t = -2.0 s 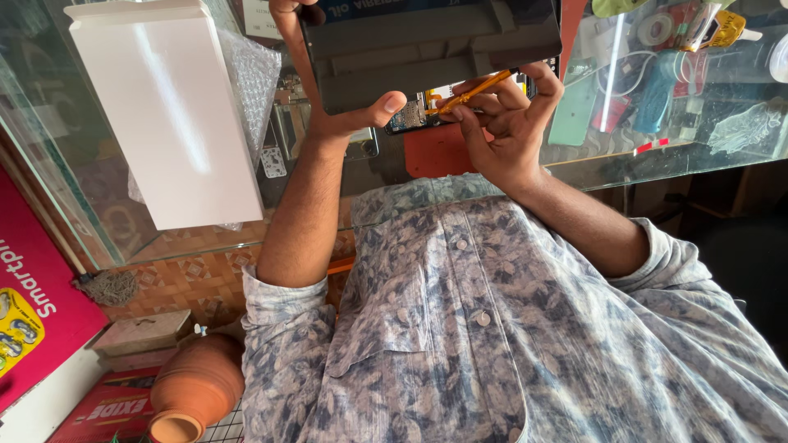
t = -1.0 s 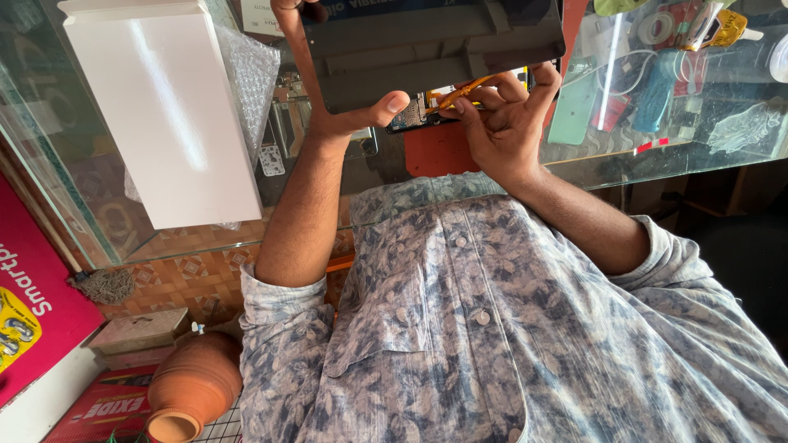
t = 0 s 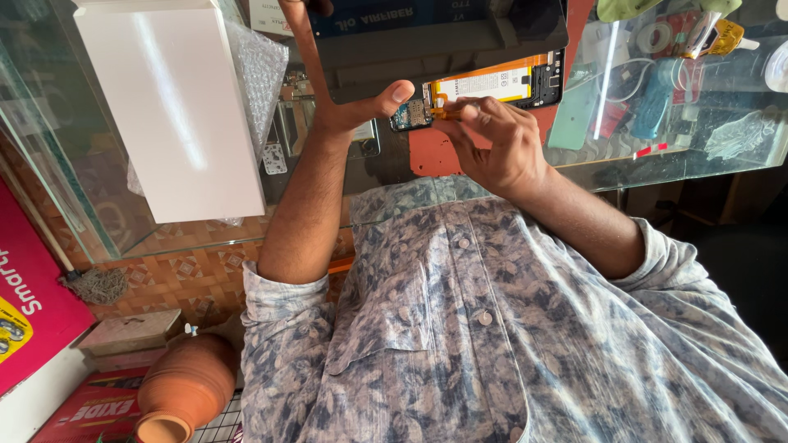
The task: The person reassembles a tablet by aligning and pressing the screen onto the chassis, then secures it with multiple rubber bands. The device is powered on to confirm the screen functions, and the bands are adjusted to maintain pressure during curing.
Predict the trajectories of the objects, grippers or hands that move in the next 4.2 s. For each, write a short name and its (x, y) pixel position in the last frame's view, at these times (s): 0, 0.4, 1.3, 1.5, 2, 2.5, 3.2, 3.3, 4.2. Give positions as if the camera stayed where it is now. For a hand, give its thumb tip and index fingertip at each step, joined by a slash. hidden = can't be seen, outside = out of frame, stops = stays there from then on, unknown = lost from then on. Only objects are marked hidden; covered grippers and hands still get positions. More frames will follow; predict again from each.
orange precision screwdriver: (448, 113) (452, 107) (447, 100) (445, 106) (454, 107) (458, 107) (448, 111) (450, 102) (444, 130)
right hand: (442, 120)/(471, 99) (439, 126)/(468, 99) (442, 107)/(465, 88) (454, 117)/(468, 98) (444, 125)/(479, 99) (441, 120)/(476, 96) (454, 116)/(445, 101) (447, 112)/(466, 84) (453, 127)/(438, 100)

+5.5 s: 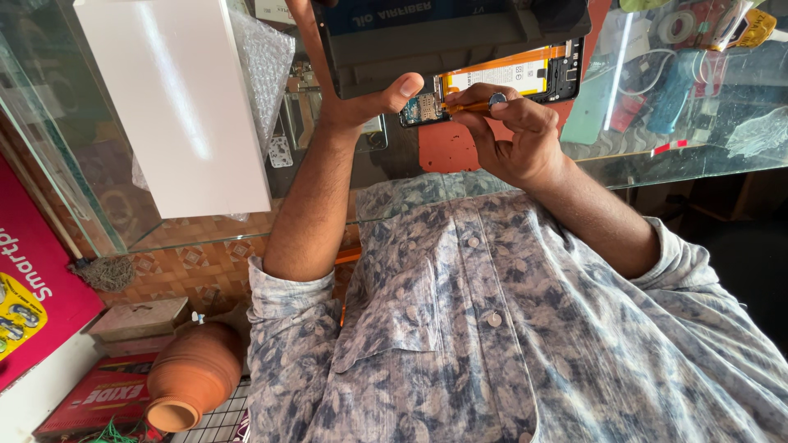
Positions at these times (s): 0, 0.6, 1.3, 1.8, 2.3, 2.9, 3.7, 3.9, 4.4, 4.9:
orange precision screwdriver: (474, 106) (456, 117) (552, 123) (538, 143) (548, 124) (554, 111) (551, 115) (546, 118) (541, 119) (511, 90)
left hand: (411, 88)/outside (411, 84)/outside (402, 81)/outside (400, 82)/outside (400, 82)/outside (401, 83)/outside (401, 82)/outside (403, 80)/outside (403, 81)/outside (428, 73)/outside
right hand: (466, 116)/(495, 102) (453, 117)/(465, 110) (538, 130)/(597, 106) (526, 149)/(571, 141) (537, 133)/(596, 107) (540, 120)/(596, 91) (536, 123)/(594, 97) (535, 126)/(591, 101) (532, 127)/(584, 102) (498, 95)/(557, 89)

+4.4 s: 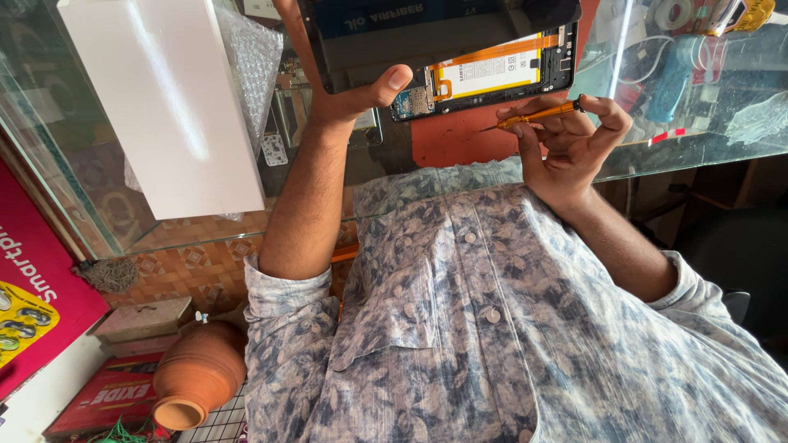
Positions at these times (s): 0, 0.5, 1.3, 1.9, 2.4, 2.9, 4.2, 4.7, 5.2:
black tablet screen: (443, 15) (448, 14) (433, 10) (434, 10) (435, 8) (435, 8) (427, 8) stops
orange precision screwdriver: (537, 116) (506, 87) (475, 27) (475, 25) (474, 26) (474, 25) (463, 27) (463, 26) (457, 23)
left hand: (397, 79)/outside (421, 70)/outside (416, 48)/outside (418, 47)/outside (416, 47)/outside (417, 48)/outside (411, 42)/outside stops
right hand: (528, 123)/(580, 98) (493, 92)/(552, 86) (461, 42)/(517, 20) (460, 42)/(510, 20) (460, 42)/(511, 19) (462, 40)/(513, 17) (456, 44)/(497, 23) (458, 44)/(500, 20) (451, 47)/(492, 17)

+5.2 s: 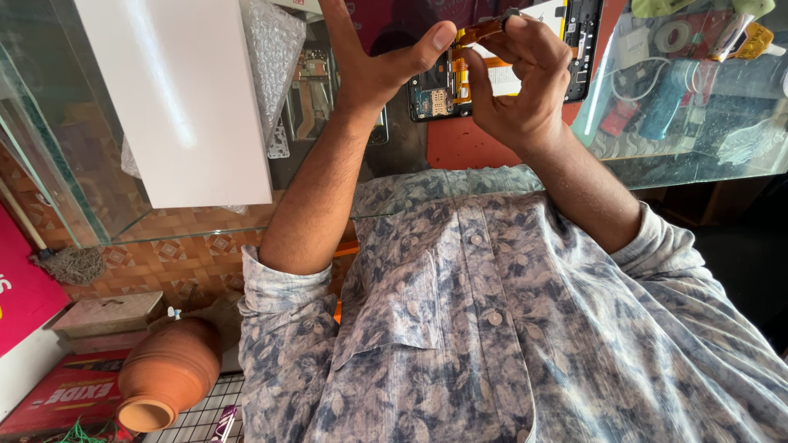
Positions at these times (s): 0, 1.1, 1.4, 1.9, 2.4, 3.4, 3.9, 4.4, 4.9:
orange precision screwdriver: (485, 28) (483, 45) (481, 45) (474, 47) (474, 44) (479, 45) (473, 48) (506, 66) (499, 109)
left hand: (438, 41)/outside (443, 36)/outside (441, 37)/outside (438, 40)/outside (441, 39)/outside (440, 40)/outside (439, 43)/outside (437, 48)/outside (432, 56)/outside
right hand: (474, 53)/(522, 26) (471, 44)/(517, 38) (466, 43)/(513, 43) (474, 46)/(505, 39) (465, 54)/(502, 46) (474, 44)/(509, 38) (468, 56)/(500, 49) (497, 72)/(548, 63) (494, 113)/(531, 114)

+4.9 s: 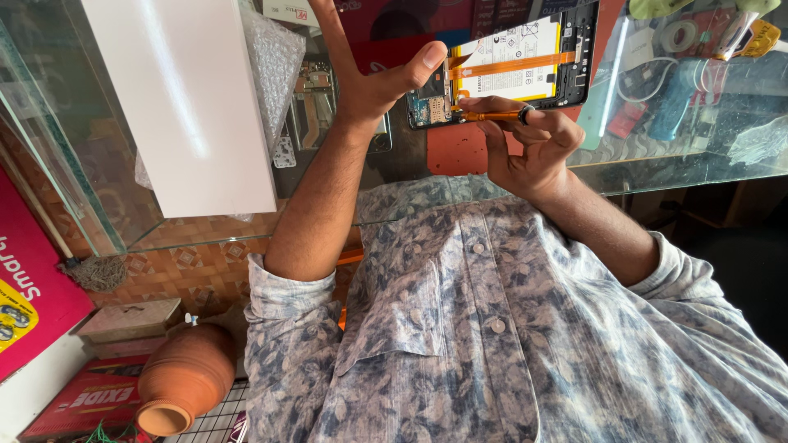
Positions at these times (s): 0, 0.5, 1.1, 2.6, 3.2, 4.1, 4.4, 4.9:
black tablet screen: (456, 15) (455, 16) (453, 17) (455, 24) (454, 27) (472, 58) (480, 87) (471, 92)
orange precision screwdriver: (492, 116) (487, 115) (473, 121) (467, 141) (652, 105) (655, 48) (643, 31) (643, 31)
left hand: (428, 64)/outside (428, 62)/outside (429, 58)/outside (431, 62)/outside (429, 72)/outside (430, 141)/(367, 38) (451, 163)/(388, 64) (457, 178)/(377, 39)
right hand: (490, 119)/(523, 120) (484, 119)/(515, 118) (463, 122)/(498, 123) (470, 118)/(477, 113) (655, 90)/(638, 97) (630, 55)/(656, 22) (557, 175)/(570, 7) (529, 144)/(497, 32)

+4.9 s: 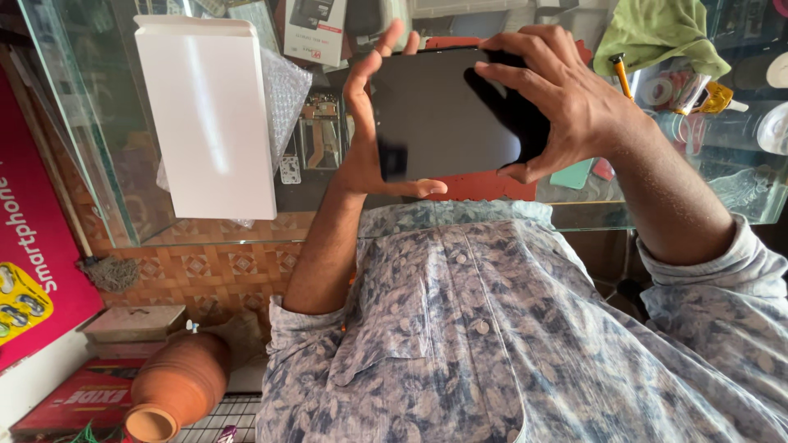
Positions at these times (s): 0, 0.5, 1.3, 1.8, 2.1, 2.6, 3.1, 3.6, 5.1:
black tablet screen: (458, 116) (465, 100) stops
left hand: (442, 192)/(374, 65) (418, 179)/(374, 91) (412, 159)/(368, 94) (411, 156)/(368, 93) (410, 155)/(370, 93) (410, 155)/(385, 102) (414, 155)/(402, 111) (413, 154)/(402, 111) (411, 146)/(402, 113)
right hand: (513, 168)/(482, 67) (508, 152)/(480, 75) (506, 151)/(479, 77) (507, 149)/(480, 76) (510, 147)/(481, 77) (509, 147)/(479, 77) (503, 149)/(477, 77) (503, 149)/(478, 77) (505, 156)/(480, 81)

